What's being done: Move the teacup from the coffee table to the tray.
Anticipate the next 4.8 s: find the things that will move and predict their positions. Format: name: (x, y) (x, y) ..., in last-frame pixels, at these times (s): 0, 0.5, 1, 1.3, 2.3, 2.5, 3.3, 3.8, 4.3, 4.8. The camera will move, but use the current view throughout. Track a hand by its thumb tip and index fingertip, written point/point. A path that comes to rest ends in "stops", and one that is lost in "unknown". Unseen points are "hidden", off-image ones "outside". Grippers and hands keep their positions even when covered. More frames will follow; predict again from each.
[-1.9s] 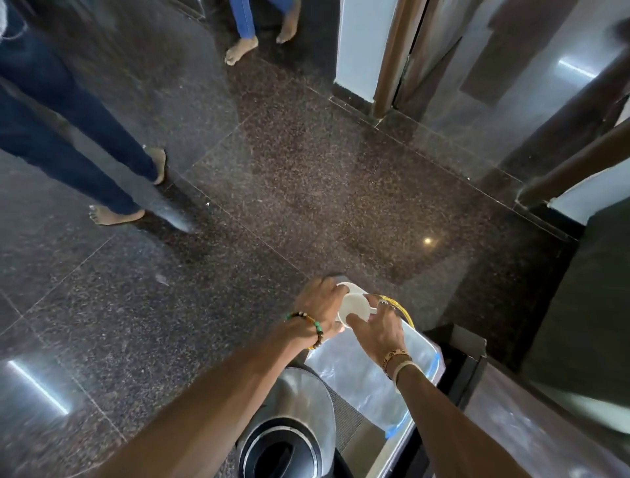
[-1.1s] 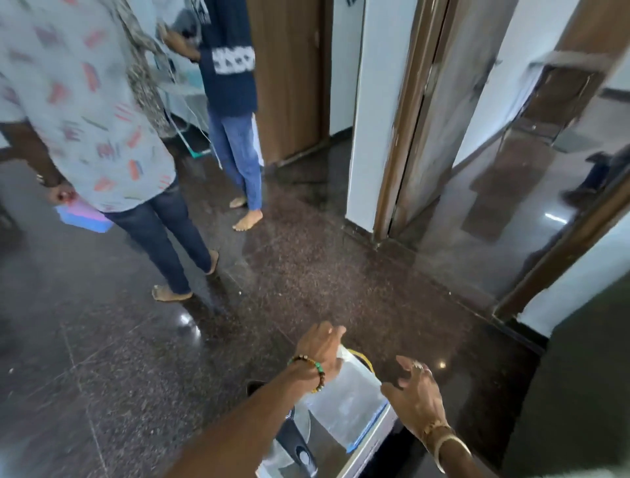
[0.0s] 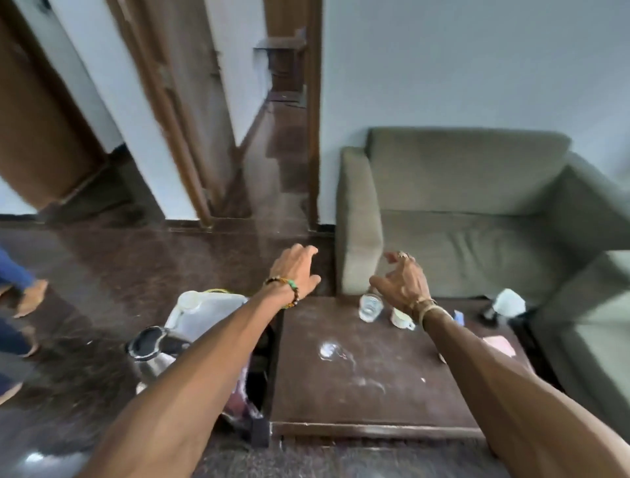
white teacup: hidden (453, 353) (453, 353) (453, 353) (453, 353) (455, 352) (407, 278) (280, 349) (193, 342) (157, 290)
left hand: (319, 276)/(312, 250) (479, 334)/(474, 305) (500, 334)/(494, 313) (498, 317)/(491, 299) (451, 361)/(440, 340) (458, 363)/(449, 346) (417, 292)/(402, 277) (295, 367)/(279, 345) (207, 357)/(191, 339) (169, 304)/(158, 288)
right hand: (372, 280)/(384, 258) (539, 350)/(548, 331) (554, 351)/(562, 339) (550, 331)/(555, 323) (467, 356)/(464, 343) (460, 358)/(454, 348) (415, 289)/(404, 276) (287, 367)/(273, 348) (192, 340)/(193, 335) (156, 278)/(158, 289)

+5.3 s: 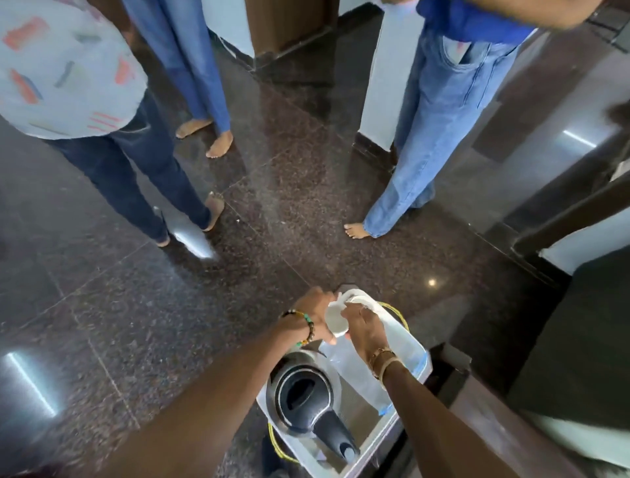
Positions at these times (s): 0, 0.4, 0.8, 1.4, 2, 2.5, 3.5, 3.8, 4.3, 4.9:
white teacup: (337, 317) (330, 323) (327, 330) stops
left hand: (337, 344)/(335, 306) (326, 343)/(328, 310) (320, 346)/(325, 315) (329, 321)/(329, 311) outside unknown
right hand: (344, 311)/(337, 317) (334, 312)/(328, 318) (328, 320)/(325, 322) (373, 345)/(381, 336) outside unknown

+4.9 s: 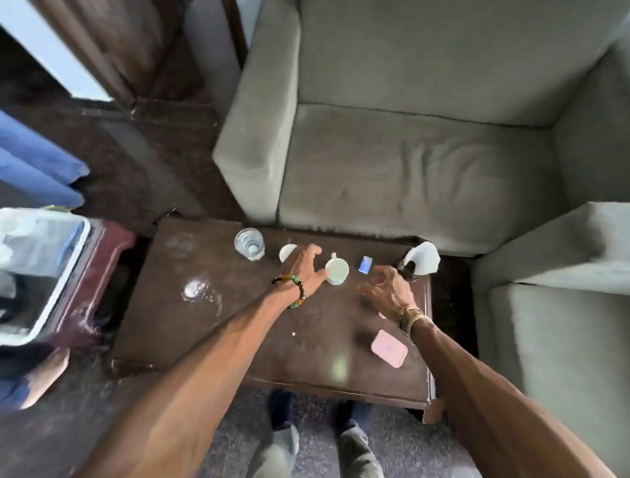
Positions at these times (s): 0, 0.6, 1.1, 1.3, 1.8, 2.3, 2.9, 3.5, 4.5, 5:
white teacup: (337, 270) (337, 270) (336, 271) (333, 267) (274, 240) (15, 334) outside outside outside outside
left hand: (327, 271)/(318, 251) (327, 285)/(315, 265) (333, 283)/(328, 264) (330, 280)/(326, 261) (280, 262)/(266, 235) (49, 357)/(27, 314) outside outside outside outside
right hand: (360, 286)/(371, 277) (346, 281)/(354, 262) (340, 282)/(335, 266) (336, 280)/(332, 264) (284, 265)/(273, 235) (38, 371)/(22, 320) outside outside outside outside

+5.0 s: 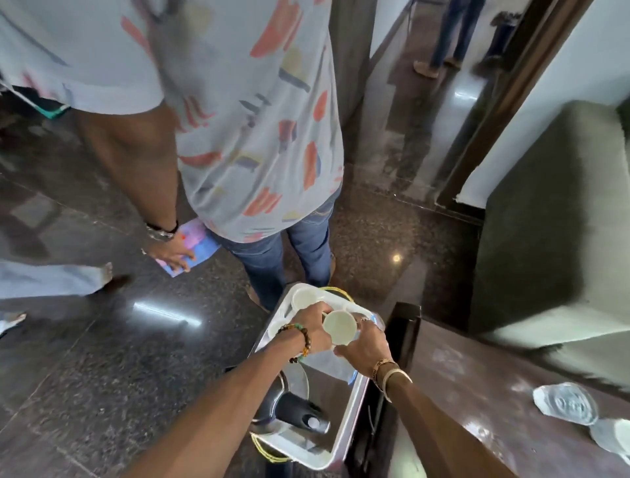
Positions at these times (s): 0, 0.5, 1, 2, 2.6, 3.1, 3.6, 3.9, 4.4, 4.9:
white teacup: (340, 327) (330, 319) (326, 321) hidden (325, 319) stops
left hand: (337, 349)/(336, 312) (330, 334)/(321, 305) (326, 330)/(322, 311) (499, 344)/(471, 294) unknown
right hand: (332, 348)/(343, 319) (320, 336)/(332, 311) (324, 336)/(332, 313) (487, 372)/(539, 347) unknown

